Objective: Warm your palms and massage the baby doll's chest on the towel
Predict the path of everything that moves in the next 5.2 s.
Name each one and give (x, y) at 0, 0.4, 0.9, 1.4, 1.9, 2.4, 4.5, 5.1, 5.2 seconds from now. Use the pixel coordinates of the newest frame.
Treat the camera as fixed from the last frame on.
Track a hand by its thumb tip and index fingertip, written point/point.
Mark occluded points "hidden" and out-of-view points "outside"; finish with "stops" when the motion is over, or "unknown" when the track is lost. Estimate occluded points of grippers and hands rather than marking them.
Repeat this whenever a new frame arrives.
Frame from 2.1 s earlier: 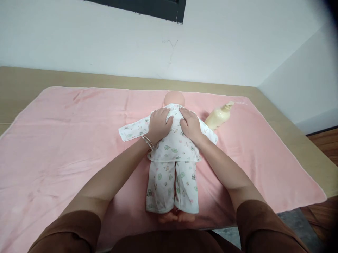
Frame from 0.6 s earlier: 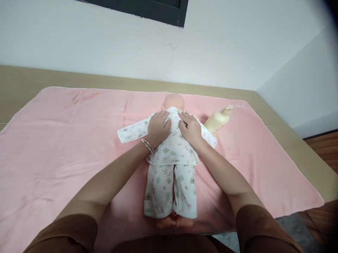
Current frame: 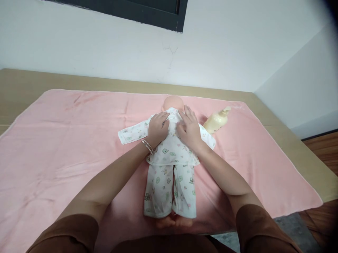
left hand: (167, 120)/(171, 115) (165, 121)/(171, 115) (167, 120)/(171, 115) (179, 110)/(183, 109) (207, 102)/(221, 107) (197, 111)/(210, 114) (184, 119)/(203, 117) (169, 104)/(193, 98) (159, 99)/(187, 91)
right hand: (178, 124)/(175, 113) (176, 126)/(173, 114) (173, 126)/(172, 116) (212, 115)/(210, 107) (227, 118)/(220, 115) (226, 114)/(221, 117) (176, 149)/(172, 126) (166, 169)/(170, 118) (158, 186)/(164, 128)

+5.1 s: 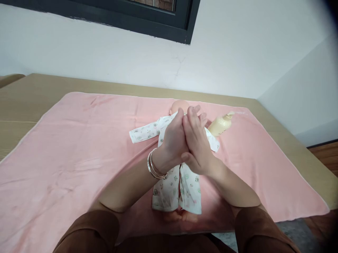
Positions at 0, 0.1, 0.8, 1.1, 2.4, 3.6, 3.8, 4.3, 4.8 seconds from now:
left hand: (182, 106)/(202, 102) (175, 102)/(198, 96) (165, 104)/(185, 92) (167, 99)/(186, 85) (169, 105)/(176, 104) (172, 118)/(176, 117) (172, 118)/(176, 117) (172, 118)/(176, 117) (174, 116)/(177, 122)
right hand: (181, 159)/(186, 117) (175, 172)/(181, 124) (175, 181)/(181, 131) (184, 176)/(180, 137) (180, 125)/(180, 113) (176, 131)/(175, 119) (177, 133)/(174, 124) (180, 128)/(176, 122) (185, 121)/(184, 119)

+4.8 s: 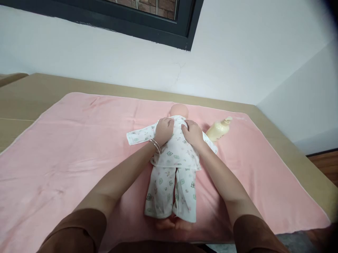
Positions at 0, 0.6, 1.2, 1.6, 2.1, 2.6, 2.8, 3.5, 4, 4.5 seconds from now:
left hand: (173, 120)/(175, 126) (169, 125)/(173, 123) (171, 126)/(175, 121) (171, 126)/(174, 122) (175, 127)/(177, 125) stops

